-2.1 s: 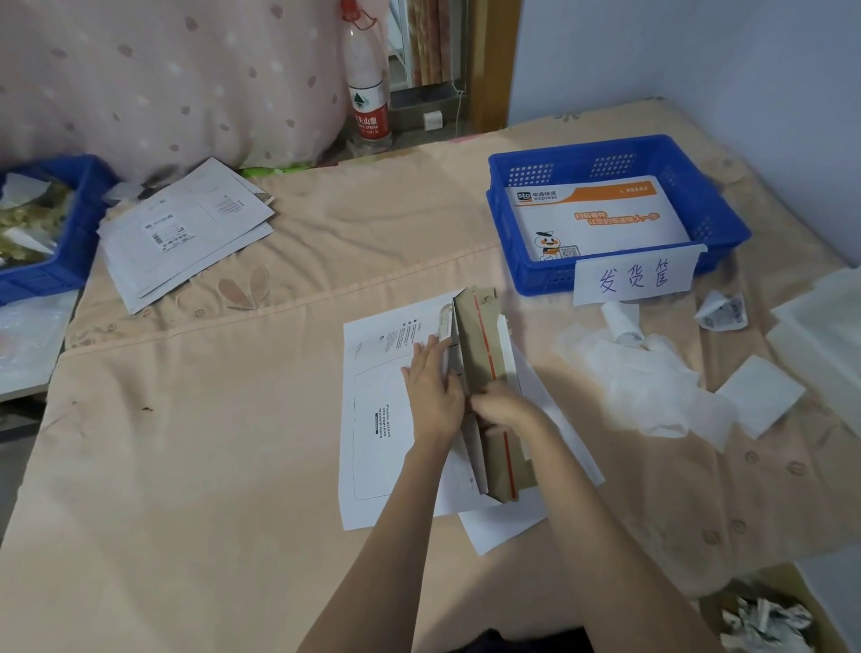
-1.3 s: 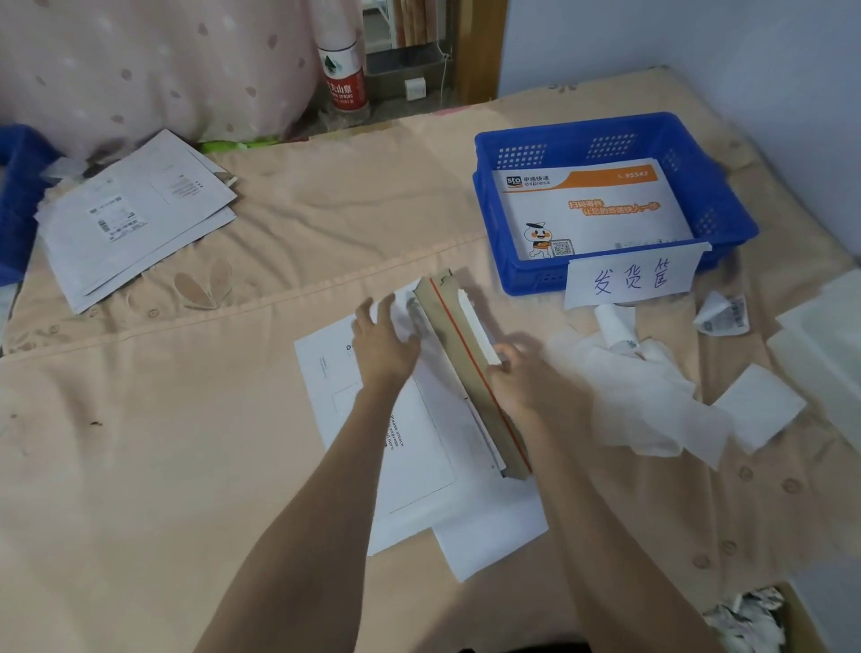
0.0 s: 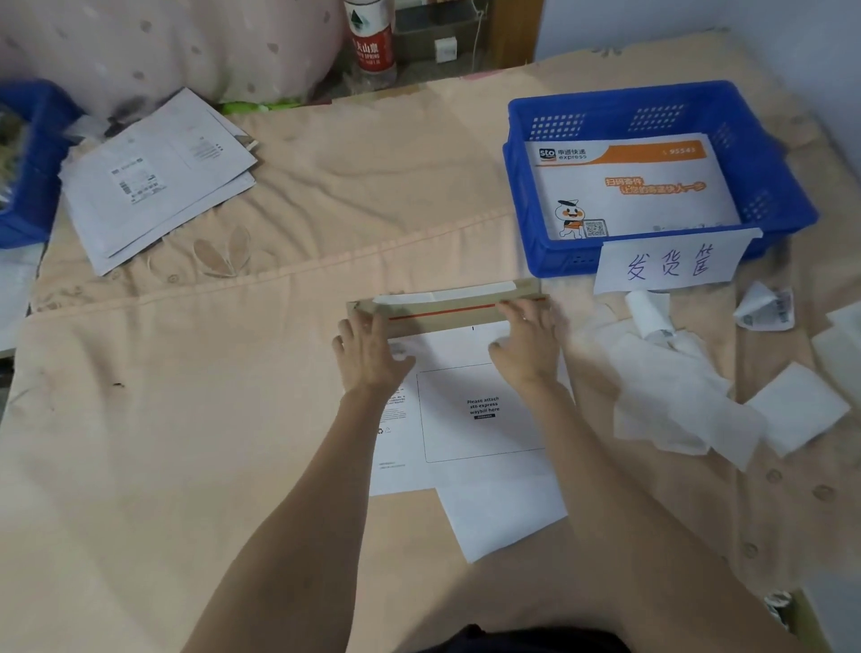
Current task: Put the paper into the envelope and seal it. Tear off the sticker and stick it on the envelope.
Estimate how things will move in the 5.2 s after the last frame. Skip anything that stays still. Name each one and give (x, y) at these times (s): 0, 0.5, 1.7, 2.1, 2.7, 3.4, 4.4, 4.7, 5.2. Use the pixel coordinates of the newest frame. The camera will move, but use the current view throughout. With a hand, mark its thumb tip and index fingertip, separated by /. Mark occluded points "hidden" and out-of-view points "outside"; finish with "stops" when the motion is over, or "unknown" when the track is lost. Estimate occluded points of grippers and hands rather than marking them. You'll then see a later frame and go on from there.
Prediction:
white express envelope: (451, 397) (453, 400) (449, 409) (449, 416) (449, 418) (452, 420) (454, 423) (457, 424) (451, 427)
left hand: (408, 356)/(378, 316) (419, 364)/(388, 325) (418, 380)/(406, 342) (410, 377)/(401, 352) (408, 382)/(393, 367) (384, 382)/(373, 355) (372, 405)/(384, 390) (394, 418)/(388, 391) (417, 378)/(425, 343)
right hand: (503, 347)/(499, 307) (502, 346)/(496, 325) (480, 350)/(478, 335) (475, 351)/(483, 344) (476, 349)/(492, 350) (486, 350)/(492, 324) (422, 430)/(398, 384) (403, 433)/(401, 386) (532, 367)/(523, 334)

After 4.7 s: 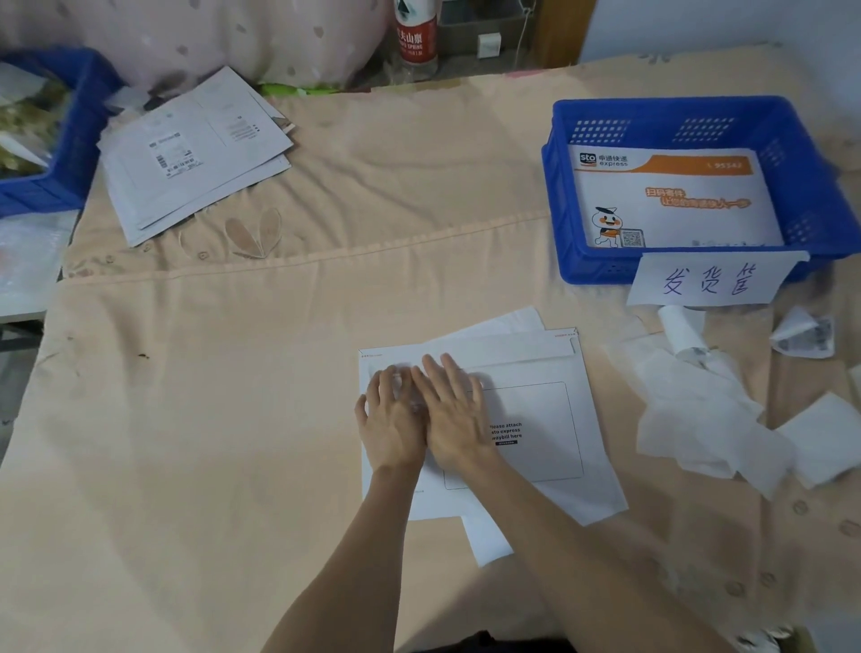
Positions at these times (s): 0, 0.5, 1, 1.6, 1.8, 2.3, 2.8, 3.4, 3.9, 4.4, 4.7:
white express envelope: (474, 424) (469, 427) (461, 428) (455, 416) stops
barcode label sticker: (803, 334) (803, 334) (803, 334) (803, 334) (810, 333) (815, 367) (757, 393) (705, 385) (695, 398) (683, 385) (678, 385)
left hand: (413, 413)/(409, 386) (442, 375)/(452, 340) (524, 395)/(534, 357) (734, 355)/(733, 362) (777, 335)/(770, 350) (803, 368)/(794, 363) (744, 420)/(747, 420) (690, 423)/(697, 422) (673, 430)/(674, 425) (665, 421)/(669, 413) (660, 414)/(659, 405)
right hand: (421, 429)/(423, 381) (560, 374)/(552, 339) (533, 400)/(538, 389) (777, 370)/(769, 353) (808, 343)/(793, 342) (839, 384)/(801, 374) (749, 420)/(759, 411) (693, 419)/(698, 413) (687, 432)/(693, 428) (672, 424)/(680, 421) (670, 422)/(676, 418)

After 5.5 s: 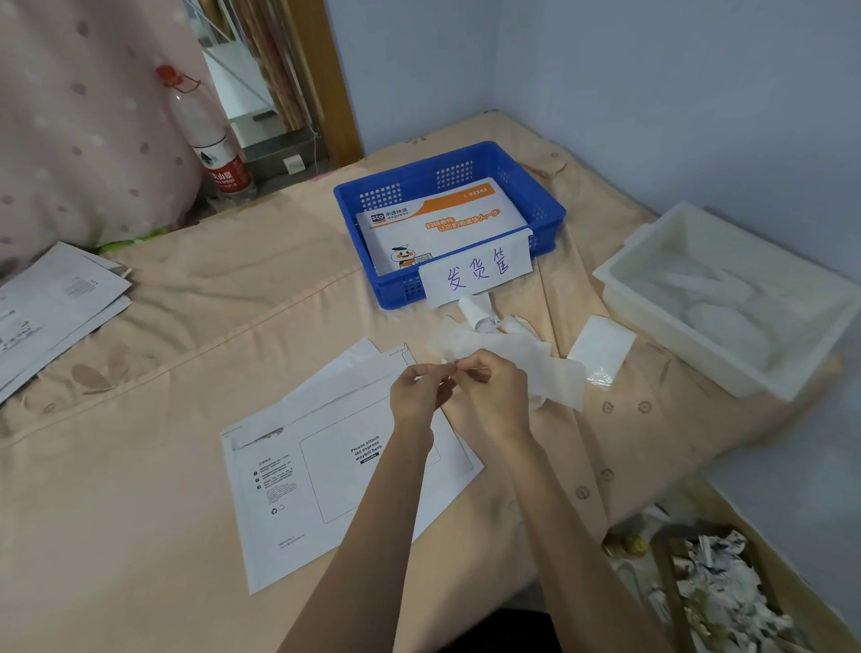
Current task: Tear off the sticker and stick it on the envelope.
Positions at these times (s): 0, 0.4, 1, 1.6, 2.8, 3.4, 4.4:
barcode label sticker: (467, 364) (466, 359) (465, 367) (461, 373) (455, 372) (450, 371) (452, 382)
left hand: (452, 368)/(444, 371) (448, 373)/(455, 373) (446, 376)/(453, 378) (443, 377)/(447, 382) (448, 359)/(442, 367) (439, 371)/(442, 372) (433, 374)/(439, 377)

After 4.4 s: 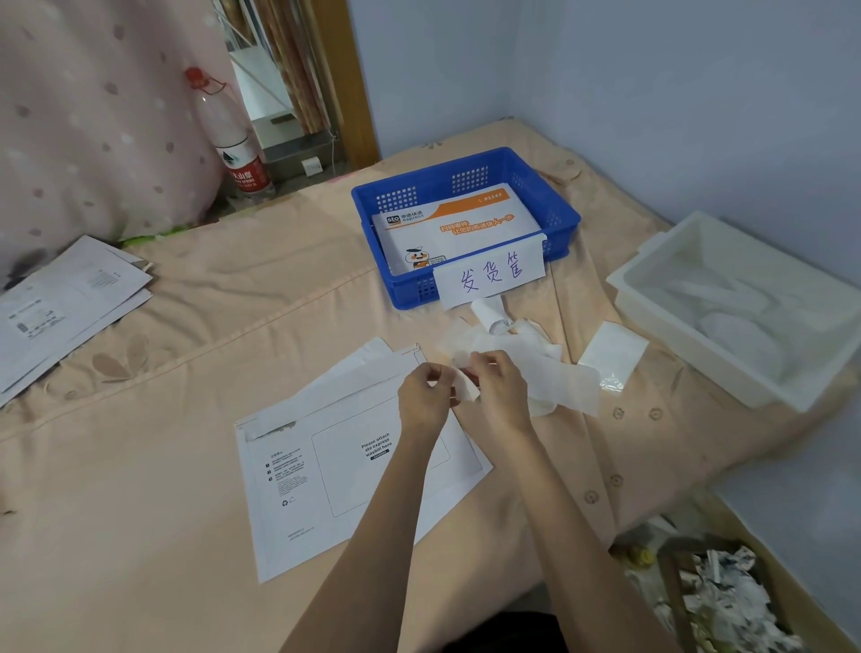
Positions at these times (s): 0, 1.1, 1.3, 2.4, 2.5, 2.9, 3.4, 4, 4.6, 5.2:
barcode label sticker: (464, 381) (461, 357) (477, 347) (468, 380) (469, 382) (468, 385) (461, 381) (460, 379) (468, 359) hidden
left hand: (446, 372)/(452, 377) (445, 361)/(450, 368) (443, 360)/(449, 367) (453, 369)/(460, 372) (452, 370)/(459, 372) (453, 370)/(459, 377) (444, 367)/(448, 373) (439, 344)/(447, 371) (458, 342)/(457, 374) (442, 349)/(447, 380)
right hand: (472, 358)/(469, 362) (463, 359)/(449, 346) (463, 360)/(442, 348) (465, 370)/(457, 371) (467, 371)/(461, 370) (476, 361)/(470, 370) (466, 355)/(459, 368) (454, 358)/(447, 365) (476, 338)/(464, 370) (479, 350)/(474, 382)

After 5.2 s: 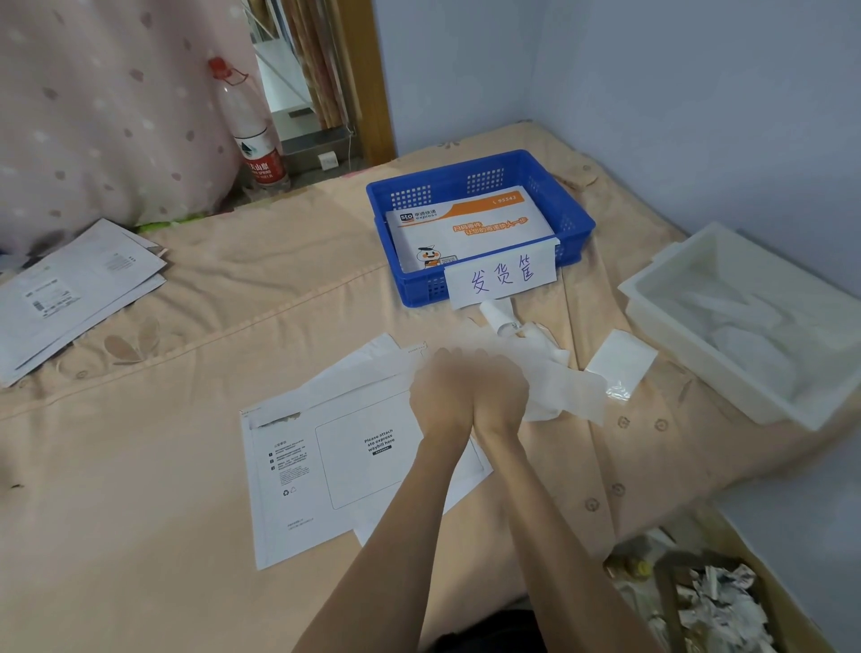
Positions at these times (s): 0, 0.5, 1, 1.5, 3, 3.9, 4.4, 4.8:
barcode label sticker: hidden hidden (473, 362) (476, 357) (455, 375) (455, 367) (446, 365) (441, 360)
left hand: (450, 348)/(453, 379) (451, 340)/(458, 372) (460, 339)/(460, 367) (465, 327)/(472, 369) (442, 339)/(455, 358) (444, 337)/(450, 360) (439, 333)/(448, 347) (432, 331)/(446, 341)
right hand: (487, 350)/(480, 382) (493, 331)/(475, 362) (489, 320)/(466, 358) (477, 348)/(474, 374) (481, 333)/(458, 355) (456, 337)/(447, 352) (458, 334)/(448, 349) (473, 336)/(463, 341)

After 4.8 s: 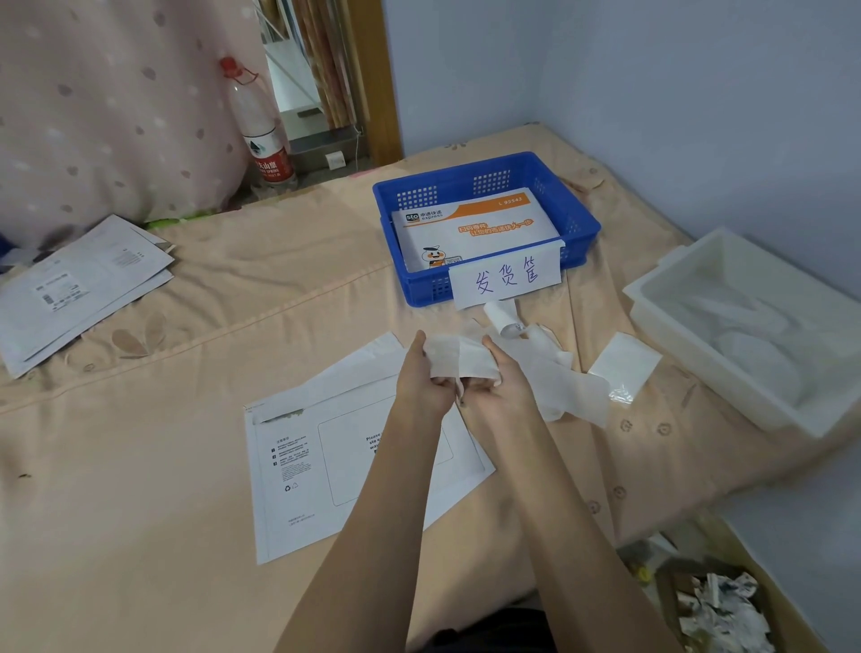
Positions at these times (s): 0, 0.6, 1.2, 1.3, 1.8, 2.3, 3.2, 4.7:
barcode label sticker: (444, 359) (447, 369) (433, 378) (433, 379) (422, 382) (415, 383) (417, 388) (499, 464)
white sticker backing sheet: (478, 361) (475, 366) (465, 377) (466, 377) (473, 379) (478, 379) (486, 385) (530, 351)
left hand: (436, 330)/(449, 340) (441, 335)/(436, 350) (425, 350)/(415, 362) (423, 349)/(415, 361) (401, 356)/(393, 373) (390, 360)/(385, 372) (388, 364)/(386, 377) (494, 295)/(494, 329)
right hand: (476, 336)/(466, 340) (468, 339)/(476, 345) (463, 355)/(471, 355) (465, 356)/(471, 357) (476, 358)/(489, 360) (494, 360)/(507, 375) (504, 369)/(511, 381) (481, 421)/(493, 430)

